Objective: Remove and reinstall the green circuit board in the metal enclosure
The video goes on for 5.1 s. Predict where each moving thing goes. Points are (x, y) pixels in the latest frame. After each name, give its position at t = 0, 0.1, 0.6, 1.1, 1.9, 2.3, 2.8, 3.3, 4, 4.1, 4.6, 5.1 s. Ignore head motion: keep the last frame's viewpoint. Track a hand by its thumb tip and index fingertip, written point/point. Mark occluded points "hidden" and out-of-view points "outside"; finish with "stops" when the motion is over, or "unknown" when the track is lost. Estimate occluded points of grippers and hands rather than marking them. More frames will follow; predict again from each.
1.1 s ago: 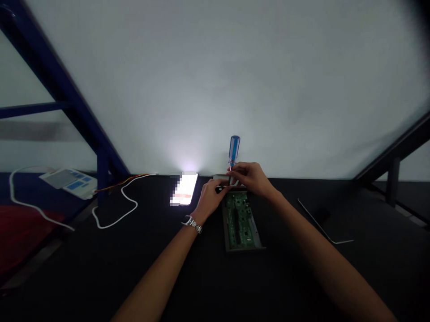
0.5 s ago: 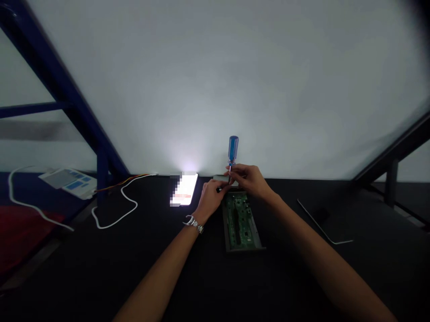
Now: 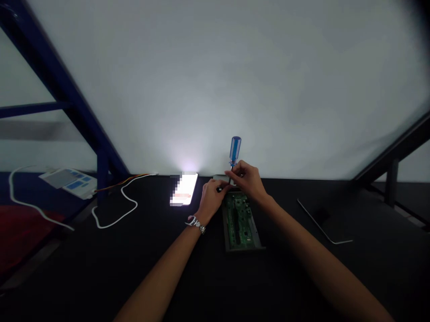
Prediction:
blue-handled screwdriver: (233, 162) (232, 161) (234, 163) (234, 162) (235, 163) (234, 163) (234, 163) (240, 165) (238, 170) (238, 170) (241, 170) (271, 185)
small screw: hidden hidden hidden hidden hidden hidden (212, 197) (212, 197) (212, 197) (212, 197) (212, 196) (230, 199)
left hand: (231, 186)/(231, 185) (230, 186)/(232, 185) (232, 186)/(229, 185) (232, 187)/(233, 184) (231, 186)/(236, 184) (231, 188)/(230, 186) (245, 216)/(235, 228) (245, 218)/(235, 230) (249, 225)/(236, 237) (249, 225)/(237, 237) (250, 226)/(238, 238) (234, 201)/(228, 196)
right hand: (227, 172)/(233, 175) (228, 174)/(228, 171) (227, 174)/(237, 178) (230, 173)/(230, 174) (228, 172)/(234, 178) (232, 167)/(232, 167) (230, 166)/(236, 167) (231, 172)/(234, 170) (228, 173)/(223, 183) (228, 173)/(224, 183) (232, 172)/(226, 182) (265, 181)/(258, 187)

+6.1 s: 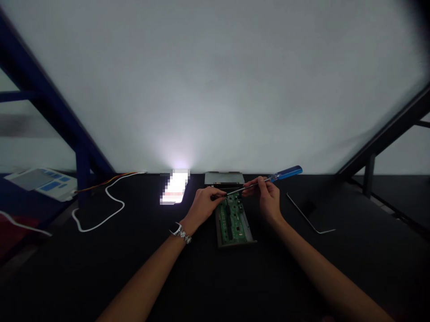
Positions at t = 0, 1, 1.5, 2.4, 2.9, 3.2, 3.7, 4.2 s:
blue-handled screwdriver: (267, 180) (276, 173) (264, 170) (230, 161) stops
small screw: (225, 195) (238, 192) (232, 195) hidden hidden hidden hidden hidden
left hand: (224, 197)/(227, 194) (230, 187)/(233, 185) (219, 191)/(223, 191) (224, 186)/(225, 185) (224, 187)/(225, 185) (227, 182)/(224, 183) (228, 184)/(230, 182) (227, 184)/(230, 181)
right hand: (260, 177)/(252, 183) (268, 170)/(262, 177) (255, 168)/(250, 177) (222, 167)/(224, 178) (227, 172)/(223, 172) (222, 172)/(230, 175) (226, 172)/(226, 174) (224, 174)/(221, 170)

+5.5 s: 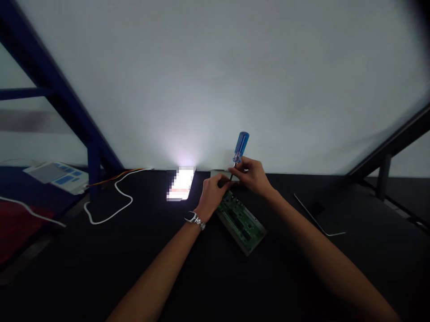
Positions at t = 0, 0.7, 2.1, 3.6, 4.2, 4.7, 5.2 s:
blue-handled screwdriver: (237, 158) (234, 160) (259, 158) (267, 226) stops
green circuit board in metal base tray: (241, 222) (240, 223) (240, 222) (234, 214) (233, 200) (222, 197) (220, 199)
dark metal enclosure cover: (228, 178) (228, 178) (228, 178) (229, 178) (266, 160) (242, 198) (239, 199)
left hand: (233, 182)/(231, 183) (231, 184)/(235, 181) (229, 208)/(214, 223) (225, 202)/(217, 201) (224, 185)/(222, 181) (211, 181)/(210, 175) (216, 183)/(215, 176)
right hand: (230, 169)/(239, 173) (230, 170)/(231, 172) (252, 172)/(253, 177) (230, 183)/(233, 184) (280, 165)/(277, 162) (253, 189)/(242, 194) (250, 191)/(241, 194)

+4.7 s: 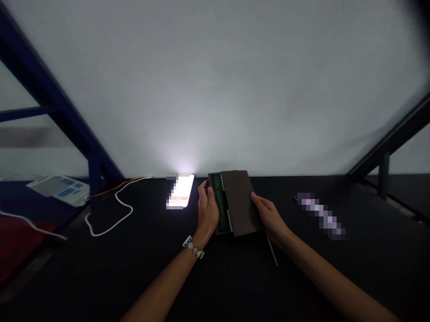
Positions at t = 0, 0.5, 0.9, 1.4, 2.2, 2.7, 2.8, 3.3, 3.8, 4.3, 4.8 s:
blue-handled screwdriver: (269, 242) (269, 242) (269, 242) (269, 242) (269, 242) (269, 242) (269, 242) (263, 221) (254, 178) (261, 165) (272, 175)
green circuit board in metal base tray: (222, 203) (219, 205) (232, 195) (250, 181) (223, 189) stops
dark metal enclosure cover: (241, 203) (238, 205) (235, 206) (247, 180) (223, 193) stops
left hand: (210, 188)/(209, 181) (215, 189)/(214, 182) (216, 188)/(217, 183) (212, 192)/(214, 191) (240, 210)/(241, 214) (233, 203)/(235, 199) (232, 203)/(235, 199) (237, 194)/(239, 186) (232, 201)/(231, 180) (231, 204)/(233, 183) (232, 207)/(239, 191)
right hand: (251, 194)/(241, 199) (249, 196)/(240, 200) (244, 201)/(237, 196) (255, 190)/(257, 171) (234, 203)/(225, 189) (236, 203)/(223, 194) (237, 203)/(224, 194) (259, 223)/(268, 227) (250, 179)/(254, 187) (250, 176)/(250, 177) (253, 186)/(253, 188)

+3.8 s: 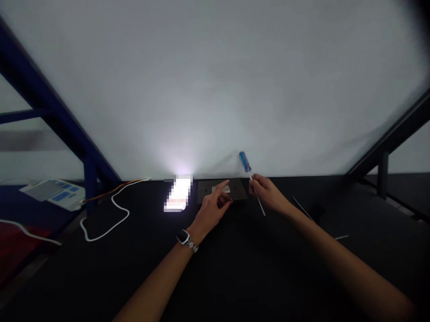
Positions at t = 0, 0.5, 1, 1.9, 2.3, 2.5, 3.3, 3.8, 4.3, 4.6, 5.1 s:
blue-handled screwdriver: (251, 180) (258, 166) (270, 176) (268, 178) (270, 179) (267, 179) (254, 161) (246, 163) (245, 161) (244, 162) (247, 165)
left hand: (231, 202)/(230, 181) (230, 205)/(232, 184) (231, 208)/(238, 192) (230, 207)/(238, 194) (230, 206)/(238, 194) (231, 206)/(238, 194) (225, 203)/(229, 192) (225, 202)/(228, 192) (240, 190)/(240, 189) stops
right hand: (249, 180)/(253, 188) (249, 177)/(249, 178) (252, 187)/(252, 188) (250, 189)/(250, 189) (248, 189)/(250, 190) (247, 190)/(248, 190) (243, 172)/(247, 177) (237, 173)/(242, 177) (235, 175)/(245, 180) (234, 177)/(236, 179) (234, 175)/(245, 180)

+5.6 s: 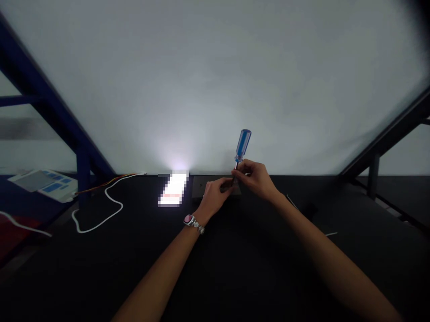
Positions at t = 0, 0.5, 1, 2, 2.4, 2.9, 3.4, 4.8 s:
right hand: (233, 172)/(237, 175) (234, 173)/(229, 168) (230, 171)/(237, 175) (234, 170)/(236, 173) (233, 172)/(229, 168) (233, 171)/(236, 171) (233, 170)/(240, 172) (234, 172)/(228, 168)

